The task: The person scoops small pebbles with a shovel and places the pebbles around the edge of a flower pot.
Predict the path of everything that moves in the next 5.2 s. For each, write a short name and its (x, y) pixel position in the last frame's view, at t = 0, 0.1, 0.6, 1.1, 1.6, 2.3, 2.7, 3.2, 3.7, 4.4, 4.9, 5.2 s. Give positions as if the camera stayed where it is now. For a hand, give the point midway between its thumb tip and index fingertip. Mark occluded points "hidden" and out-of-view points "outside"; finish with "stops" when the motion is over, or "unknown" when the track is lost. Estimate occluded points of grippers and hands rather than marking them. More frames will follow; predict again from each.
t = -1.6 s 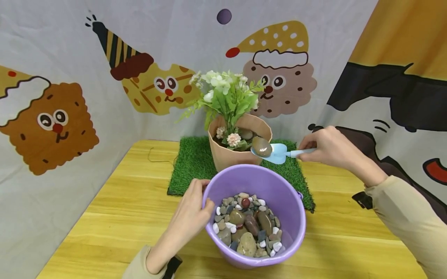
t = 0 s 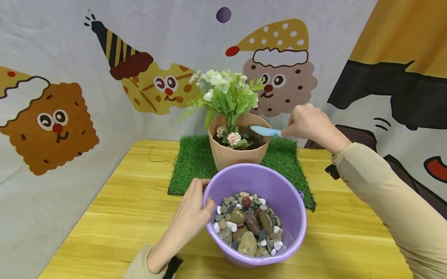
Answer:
light blue plastic shovel: (269, 132) (268, 131) (273, 137) (277, 157) (269, 186) (267, 200) (267, 204) (262, 205) (261, 203) (260, 205) (254, 212) (253, 207)
small round red pebble: (246, 201) (246, 201) (246, 201) (246, 201) (246, 201) (246, 201) (246, 201) (246, 201) (244, 208) (244, 209) (240, 213) (240, 213)
right hand: (291, 136) (291, 135) (294, 142) (301, 161) (299, 185) (289, 195) (286, 199) (281, 198) (280, 203) (284, 204) (277, 212) (276, 207)

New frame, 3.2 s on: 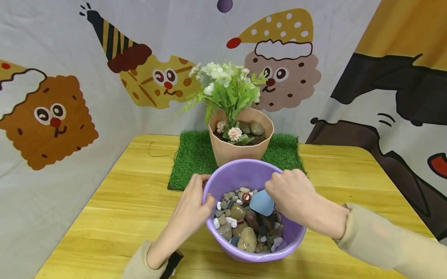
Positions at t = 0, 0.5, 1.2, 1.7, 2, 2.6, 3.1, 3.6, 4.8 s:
light blue plastic shovel: (263, 202) (262, 201) (261, 202) (255, 209) (254, 204) (253, 203) (249, 207) (241, 207) (256, 187)
small round red pebble: (247, 198) (245, 205) (245, 206) (240, 210) (241, 209) (240, 211) (238, 214) (226, 215) (241, 189)
small white pebble: hidden hidden hidden hidden hidden hidden hidden (220, 212) (233, 186)
right hand: (282, 195) (282, 200) (285, 202) (278, 209) (277, 204) (274, 202) (272, 204) (265, 205) (281, 187)

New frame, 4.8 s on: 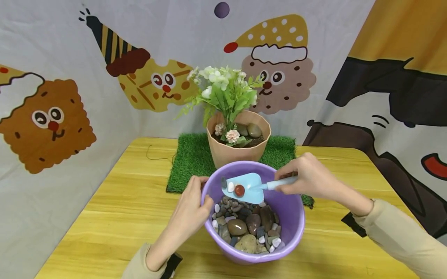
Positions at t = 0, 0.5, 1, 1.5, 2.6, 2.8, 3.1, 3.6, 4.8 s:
light blue plastic shovel: (254, 188) (263, 177) (270, 165) (276, 150) (275, 136) (275, 134) (275, 133) (273, 131) (274, 147)
small round red pebble: (240, 190) (254, 176) (262, 164) (268, 148) (267, 135) (268, 134) (269, 132) (259, 128) hidden
small white pebble: (231, 187) (240, 173) (248, 160) (254, 144) (257, 131) (257, 130) (259, 129) (249, 136) hidden
right hand: (279, 188) (286, 178) (294, 167) (297, 152) (294, 138) (293, 136) (294, 132) (294, 128) (299, 147)

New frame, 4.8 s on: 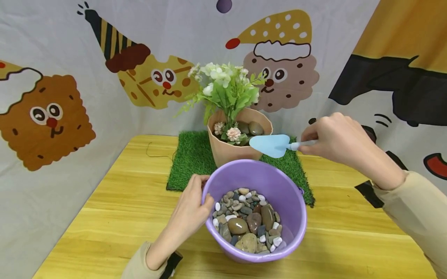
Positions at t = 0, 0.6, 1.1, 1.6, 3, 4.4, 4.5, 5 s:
light blue plastic shovel: (277, 146) (271, 189) (265, 213) (259, 213) (246, 223) (269, 171) (270, 167) (277, 145)
glossy olive-brown oval stone: (237, 226) (237, 226) (237, 226) (237, 226) (225, 231) (246, 170) (248, 165) (257, 140)
right hand: (302, 147) (300, 185) (283, 206) (279, 204) (267, 212) (295, 167) (297, 164) (300, 145)

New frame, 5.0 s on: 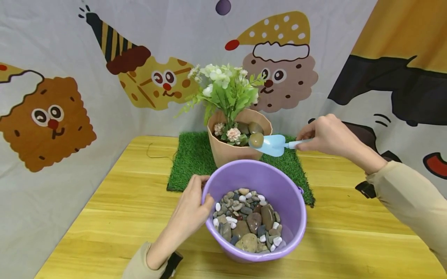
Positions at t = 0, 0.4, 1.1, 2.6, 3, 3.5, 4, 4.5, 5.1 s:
light blue plastic shovel: (277, 145) (277, 137) (275, 135) (276, 139) (272, 157) (266, 178) (261, 197) (255, 202) (251, 206)
glossy olive-brown oval stone: (256, 140) (259, 132) (258, 130) stops
right hand: (299, 145) (299, 138) (294, 135) (300, 140) (299, 159) (296, 177) (282, 193) (270, 192) (269, 198)

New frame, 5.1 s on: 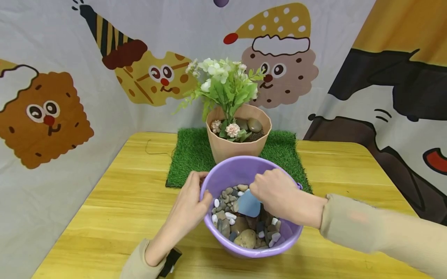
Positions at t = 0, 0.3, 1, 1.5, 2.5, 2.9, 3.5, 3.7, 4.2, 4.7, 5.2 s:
right hand: (268, 195) (273, 199) (278, 202) (270, 205) (268, 204) (266, 204) (267, 205) (264, 204) (265, 202) (261, 205) (258, 202)

